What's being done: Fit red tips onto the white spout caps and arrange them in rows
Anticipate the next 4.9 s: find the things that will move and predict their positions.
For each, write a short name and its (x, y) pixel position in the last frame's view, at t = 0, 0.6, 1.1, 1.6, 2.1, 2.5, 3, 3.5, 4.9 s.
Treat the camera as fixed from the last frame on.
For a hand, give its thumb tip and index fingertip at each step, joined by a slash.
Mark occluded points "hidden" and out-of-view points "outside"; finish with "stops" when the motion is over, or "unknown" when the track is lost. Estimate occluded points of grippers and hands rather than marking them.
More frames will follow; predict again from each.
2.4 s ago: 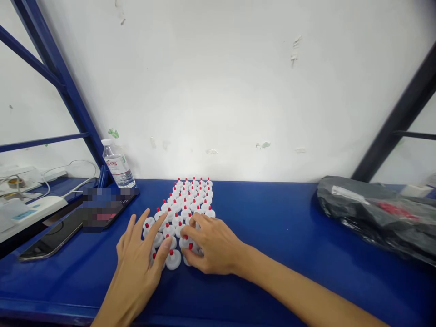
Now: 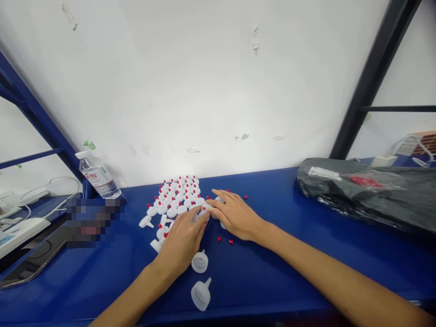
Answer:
white spout cap: (200, 262) (200, 262) (200, 262) (200, 262) (200, 262) (200, 262) (200, 262) (236, 246) hidden
left hand: (203, 223)/(211, 212) (201, 223)/(209, 210) (204, 229)/(210, 212) (207, 222)/(208, 214) outside outside outside (199, 299)/(210, 273) (158, 237)/(171, 224)
right hand: (213, 210)/(206, 201) (215, 205)/(213, 207) (213, 207)/(214, 208) (216, 201)/(213, 202) (212, 208)/(209, 210) (216, 204)/(214, 207) (214, 207)/(213, 209) (235, 250)/(231, 241) (179, 216)/(185, 215)

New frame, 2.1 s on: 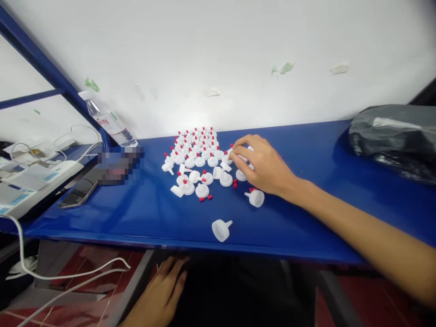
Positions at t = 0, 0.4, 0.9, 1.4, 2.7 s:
left hand: (181, 273)/(185, 258) (195, 266)/(199, 254) (200, 282)/(206, 262) (221, 235)/(232, 217) (177, 182)/(189, 171)
right hand: (236, 156)/(232, 160) (241, 152)/(238, 157) (239, 155)/(236, 159) (261, 200)/(256, 192) (197, 164)/(203, 165)

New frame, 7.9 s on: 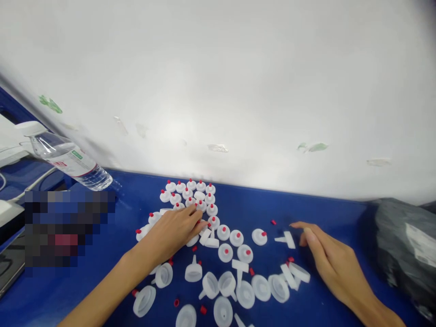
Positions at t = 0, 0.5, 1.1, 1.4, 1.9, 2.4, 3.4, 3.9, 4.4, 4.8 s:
left hand: (197, 222)/(198, 225) (204, 220)/(186, 233) (202, 217)/(184, 231) (196, 211)/(181, 230) (199, 214)/(183, 232) (185, 205)/(180, 226) (184, 251)/(182, 249) (182, 242)/(184, 248) (182, 238)/(181, 249) (184, 238)/(182, 245)
right hand: (307, 234)/(294, 227) (306, 234)/(293, 229) (306, 235)/(292, 232) (306, 234)/(293, 232) (262, 259)/(257, 238) (231, 253)/(234, 249) (243, 240)/(255, 259) (241, 238)/(254, 257) (243, 241)/(254, 259) (253, 250)/(262, 259)

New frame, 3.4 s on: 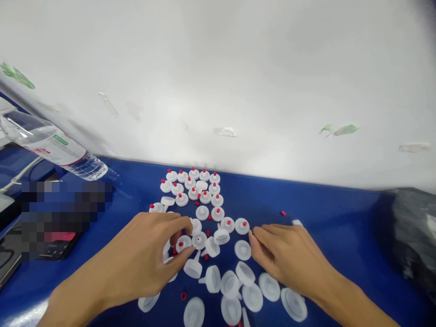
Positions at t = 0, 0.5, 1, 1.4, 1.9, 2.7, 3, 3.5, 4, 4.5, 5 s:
white spout cap: hidden hidden hidden hidden hidden hidden (221, 244) (218, 240) (222, 235) (240, 257) (240, 251)
left hand: (190, 246)/(187, 244) (186, 235)/(188, 241) (186, 231)/(186, 242) (187, 231)/(186, 237) (189, 222)/(195, 216) (175, 194)/(162, 210) (175, 193)/(159, 209) (167, 185)/(162, 199) (159, 179)/(164, 192) (165, 194)/(167, 189) (172, 199)/(172, 190)
right hand: (254, 234)/(266, 254) (251, 231)/(264, 250) (253, 235)/(265, 252) (264, 244)/(274, 253) (229, 232)/(228, 206) (213, 232)/(232, 244) (220, 253)/(231, 246) (223, 245)/(243, 258) (221, 249)/(241, 255) (241, 265)/(237, 252) (240, 257)/(243, 256)

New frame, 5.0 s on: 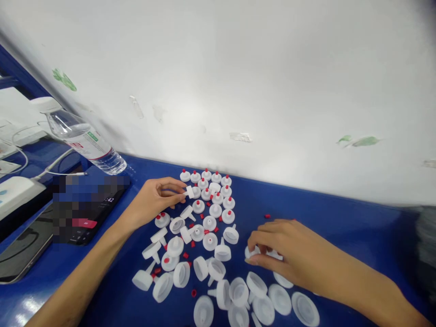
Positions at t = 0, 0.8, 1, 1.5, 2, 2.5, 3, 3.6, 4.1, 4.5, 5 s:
left hand: (188, 197)/(186, 189) (175, 205)/(157, 220) (177, 209)/(172, 214) (172, 205)/(160, 219) (197, 203)/(199, 201) (196, 203)/(197, 203) (199, 189)/(199, 175) (202, 181)/(204, 181) (204, 182)/(193, 188) stops
right hand: (252, 260)/(255, 259) (209, 203)/(215, 201) (216, 206)/(221, 209) (229, 210)/(245, 227) (234, 213)/(248, 229) (251, 209)/(268, 227) (251, 209)/(260, 224) (208, 178)/(204, 170) (210, 194)/(210, 193) (207, 225)/(217, 219) (220, 228)/(231, 243)

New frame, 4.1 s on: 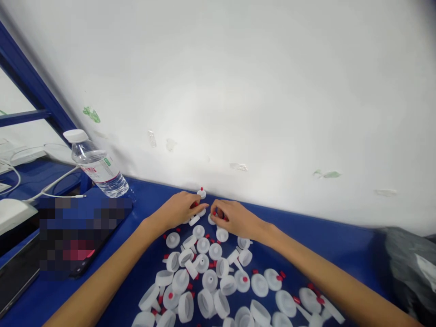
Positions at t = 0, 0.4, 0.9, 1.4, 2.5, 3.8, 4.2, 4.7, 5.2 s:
left hand: (207, 205)/(196, 212) (208, 203)/(197, 211) (208, 202)/(196, 214) (206, 198)/(192, 212) (201, 208)/(188, 207) (203, 213)/(195, 214) (207, 224)/(197, 229) (217, 227)/(194, 233) (200, 192)/(198, 207)
right hand: (213, 217)/(213, 216) (212, 249)/(221, 243) (225, 252)/(236, 267) (239, 262)/(254, 277) (265, 247)/(278, 256) (263, 255)/(280, 271) (268, 252)/(279, 262) (274, 250)/(281, 262) (270, 244)/(280, 258)

